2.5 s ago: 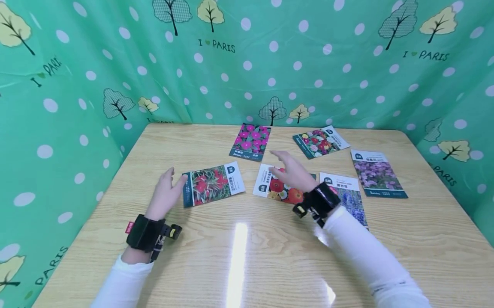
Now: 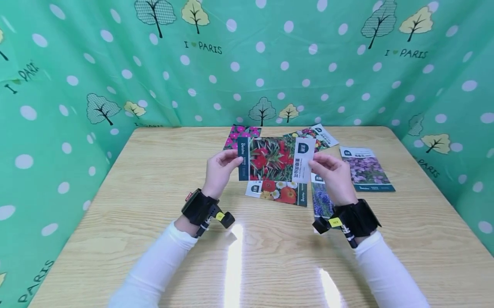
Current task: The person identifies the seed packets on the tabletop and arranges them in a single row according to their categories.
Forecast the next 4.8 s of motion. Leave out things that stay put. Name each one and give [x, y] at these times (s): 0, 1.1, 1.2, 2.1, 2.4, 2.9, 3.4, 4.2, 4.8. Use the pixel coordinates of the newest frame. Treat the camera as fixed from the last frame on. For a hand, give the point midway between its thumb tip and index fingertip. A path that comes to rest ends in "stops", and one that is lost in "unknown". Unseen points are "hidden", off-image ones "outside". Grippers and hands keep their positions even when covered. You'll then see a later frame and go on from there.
seed packet with red flowers and green leaves: [276, 159] [273, 143] [274, 144] [268, 166] [262, 175] [247, 177] [193, 185] [157, 199] [155, 200]
left hand: [237, 155] [238, 151] [238, 152] [237, 159] [240, 172] [223, 174] [171, 182] [133, 198] [132, 201]
right hand: [309, 159] [277, 158] [276, 157] [285, 176] [279, 182] [258, 182] [209, 184] [171, 197] [163, 205]

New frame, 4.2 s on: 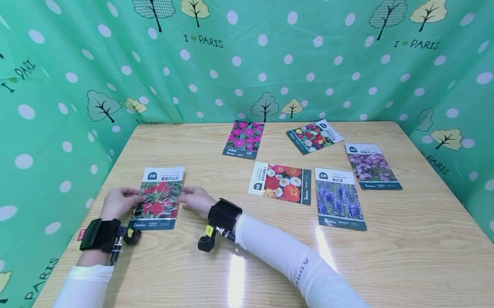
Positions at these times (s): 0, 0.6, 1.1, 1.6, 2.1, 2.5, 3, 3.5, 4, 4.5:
seed packet with bright pink flowers: [244, 139] [244, 139] [244, 139] [244, 139] [244, 139] [245, 138] [246, 138] [248, 136] [252, 139] [252, 153]
left hand: [135, 197] [134, 200] [137, 187] [188, 160] [219, 134] [228, 131] [232, 133] [230, 127] [232, 137] [230, 152]
right hand: [173, 196] [165, 204] [168, 197] [222, 173] [259, 144] [258, 138] [251, 138] [259, 134] [267, 138] [268, 152]

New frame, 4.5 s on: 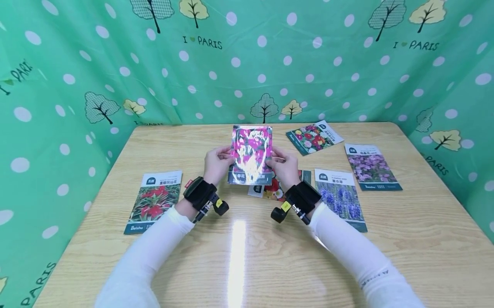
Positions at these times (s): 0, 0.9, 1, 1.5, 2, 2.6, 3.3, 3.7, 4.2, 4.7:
seed packet with bright pink flowers: [252, 155] [214, 184] [211, 188] [201, 197] stops
left hand: [230, 153] [193, 183] [189, 186] [181, 195] [183, 197] [184, 202] [193, 175] [226, 170] [260, 171] [261, 175]
right hand: [268, 153] [230, 182] [226, 185] [216, 194] [214, 195] [212, 201] [220, 183] [260, 176] [300, 177] [303, 181]

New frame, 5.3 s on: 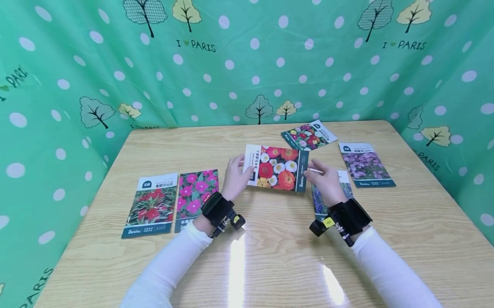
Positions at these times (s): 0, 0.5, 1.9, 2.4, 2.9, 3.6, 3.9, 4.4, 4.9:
seed packet with orange and white poppies: [276, 168] [274, 166] [278, 175] [277, 177] [274, 160] [268, 174] [258, 181] [246, 191] [242, 192]
left hand: [246, 160] [239, 158] [246, 165] [247, 165] [245, 159] [248, 173] [239, 178] [224, 188] [222, 189]
right hand: [308, 165] [307, 162] [278, 165] [281, 171] [286, 163] [276, 175] [267, 180] [255, 189] [251, 184]

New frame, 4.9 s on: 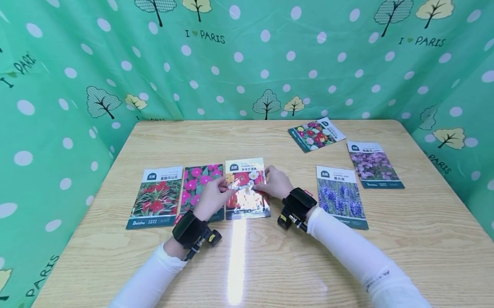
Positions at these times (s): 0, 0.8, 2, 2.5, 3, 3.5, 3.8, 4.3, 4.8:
seed packet with blue lavender: [340, 196] [340, 196] [340, 196] [340, 196] [340, 196] [341, 197] [338, 196] [323, 190] [298, 185]
left hand: [227, 184] [228, 186] [266, 180] [310, 183] [329, 186] [330, 190] [319, 190] [300, 185] [276, 183]
right hand: [257, 181] [255, 182] [285, 173] [338, 177] [359, 189] [357, 191] [356, 193] [338, 185] [313, 178]

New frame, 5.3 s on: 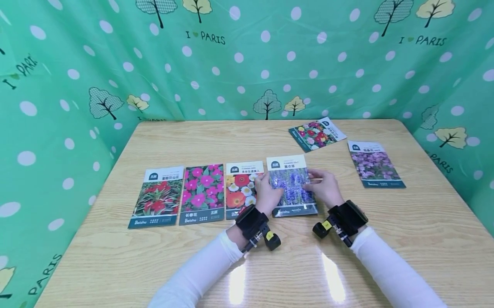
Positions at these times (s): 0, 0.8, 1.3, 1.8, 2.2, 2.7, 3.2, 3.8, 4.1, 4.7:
seed packet with light purple flowers: [376, 164] [376, 164] [376, 164] [376, 164] [376, 164] [376, 164] [375, 162] [375, 163] [375, 164] [364, 166]
left hand: [273, 180] [278, 183] [278, 184] [290, 178] [317, 173] [348, 167] [365, 160] [372, 161] [366, 160] [344, 162]
right hand: [305, 179] [302, 180] [302, 181] [306, 171] [334, 166] [377, 159] [388, 158] [388, 160] [391, 160] [379, 160]

